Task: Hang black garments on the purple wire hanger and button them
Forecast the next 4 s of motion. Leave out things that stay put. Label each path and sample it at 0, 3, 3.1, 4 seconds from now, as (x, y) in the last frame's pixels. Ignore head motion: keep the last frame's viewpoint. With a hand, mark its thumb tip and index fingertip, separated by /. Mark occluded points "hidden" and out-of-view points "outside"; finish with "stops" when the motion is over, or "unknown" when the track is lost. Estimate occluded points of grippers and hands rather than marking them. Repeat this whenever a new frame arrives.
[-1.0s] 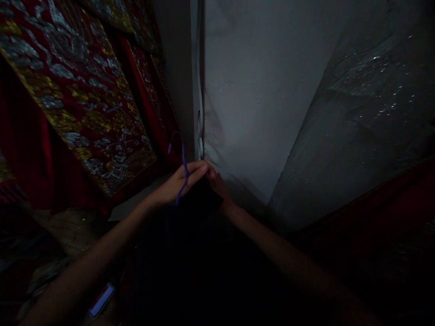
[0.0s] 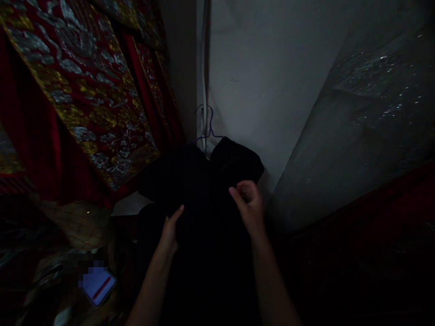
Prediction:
black short-sleeved garment: (207, 226) (202, 245) (200, 249) (214, 245)
left hand: (183, 205)/(181, 203) (165, 189)/(171, 190) (179, 189)/(183, 190) unknown
right hand: (229, 190)/(234, 186) (191, 217)/(196, 201) (189, 216)/(193, 198) (233, 167)/(239, 176)

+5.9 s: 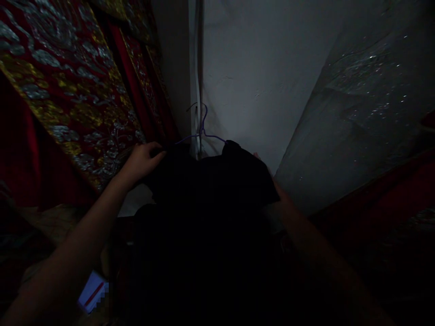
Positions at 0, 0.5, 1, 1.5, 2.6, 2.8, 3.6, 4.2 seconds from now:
black short-sleeved garment: (211, 226) (219, 223) (164, 242) (187, 219) (198, 232) (199, 233) stops
purple wire hanger: (202, 140) (224, 123) (196, 129) (172, 135) (195, 148) stops
left hand: (167, 150)/(166, 150) (176, 144)/(180, 140) unknown

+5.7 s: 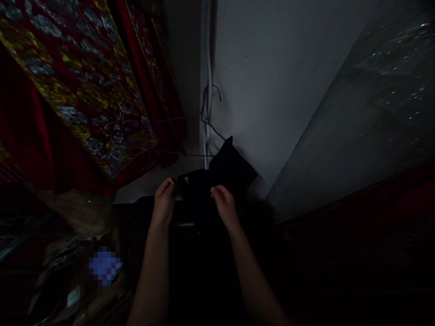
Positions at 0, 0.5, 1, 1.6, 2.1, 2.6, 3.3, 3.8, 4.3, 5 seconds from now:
black short-sleeved garment: (200, 235) (207, 241) (204, 236) (212, 235) (216, 217) (211, 218) (183, 223) (205, 211) (213, 218) (206, 218)
purple wire hanger: (200, 135) (200, 135) (200, 135) (200, 135) (200, 135) (207, 127) (177, 159) (227, 126) (216, 129) (216, 129)
left hand: (178, 182)/(177, 183) (202, 192)/(206, 194) (180, 209)/(179, 209) (174, 148)/(181, 140) (166, 135)/(167, 134) (172, 137)/(172, 135) (198, 142)/(201, 140) (164, 165)/(183, 171) unknown
right hand: (211, 189)/(211, 193) (211, 171)/(206, 171) (229, 153)/(237, 162) (228, 165)/(225, 167) unknown

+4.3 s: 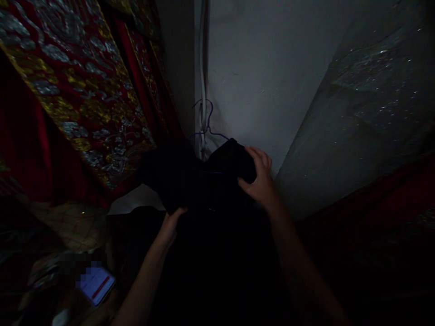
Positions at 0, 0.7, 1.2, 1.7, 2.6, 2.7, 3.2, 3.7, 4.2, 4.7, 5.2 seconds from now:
black short-sleeved garment: (209, 226) (203, 227) (202, 217) (201, 220) (212, 228) (212, 227) (197, 226) (200, 248) (209, 252) (209, 244) (212, 247)
right hand: (239, 177)/(244, 153) (207, 208)/(209, 217) (211, 213)/(215, 222) (215, 212)/(217, 221) (215, 152)/(214, 162) (216, 153)/(213, 163) (209, 189)/(208, 198) (209, 196)/(208, 200) (214, 185)/(208, 188) (232, 165)/(239, 174) (232, 178)/(225, 176)

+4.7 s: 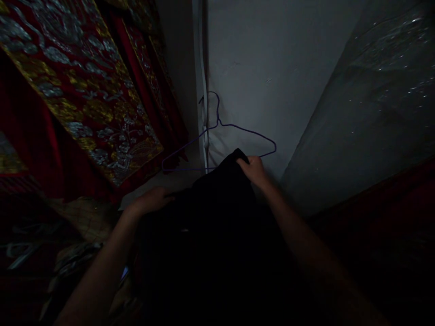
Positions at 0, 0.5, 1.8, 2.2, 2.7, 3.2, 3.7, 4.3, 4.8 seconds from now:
black short-sleeved garment: (214, 240) (217, 243) (218, 220) (226, 218) (171, 241) (197, 223) (215, 224) (212, 229) (210, 229)
purple wire hanger: (219, 144) (219, 144) (208, 135) (224, 118) (159, 185) (177, 151) (204, 139) stops
left hand: (177, 198)/(171, 196) (181, 148)/(187, 137) (172, 138)/(175, 139) (193, 129)/(198, 120) (176, 191)/(182, 189) (157, 149)/(155, 136) (204, 205)/(204, 203) (209, 222)/(204, 209) (208, 221)/(212, 214)
right hand: (236, 161)/(245, 170) (236, 174)/(229, 172) unknown

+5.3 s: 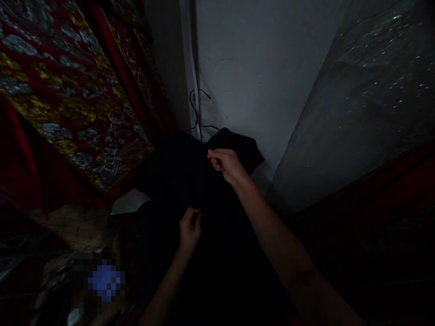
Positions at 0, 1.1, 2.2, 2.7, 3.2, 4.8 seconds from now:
black short-sleeved garment: (204, 222) (193, 236) (201, 235) (220, 234) (210, 238) (208, 219)
left hand: (200, 213)/(202, 213) (155, 190)/(156, 195) (182, 210)/(180, 208) (158, 175)/(164, 172) unknown
right hand: (206, 153)/(209, 161) (204, 200)/(204, 208) (214, 153)/(217, 161) (224, 156)/(233, 167) (225, 153)/(231, 164) (265, 130)/(245, 138)

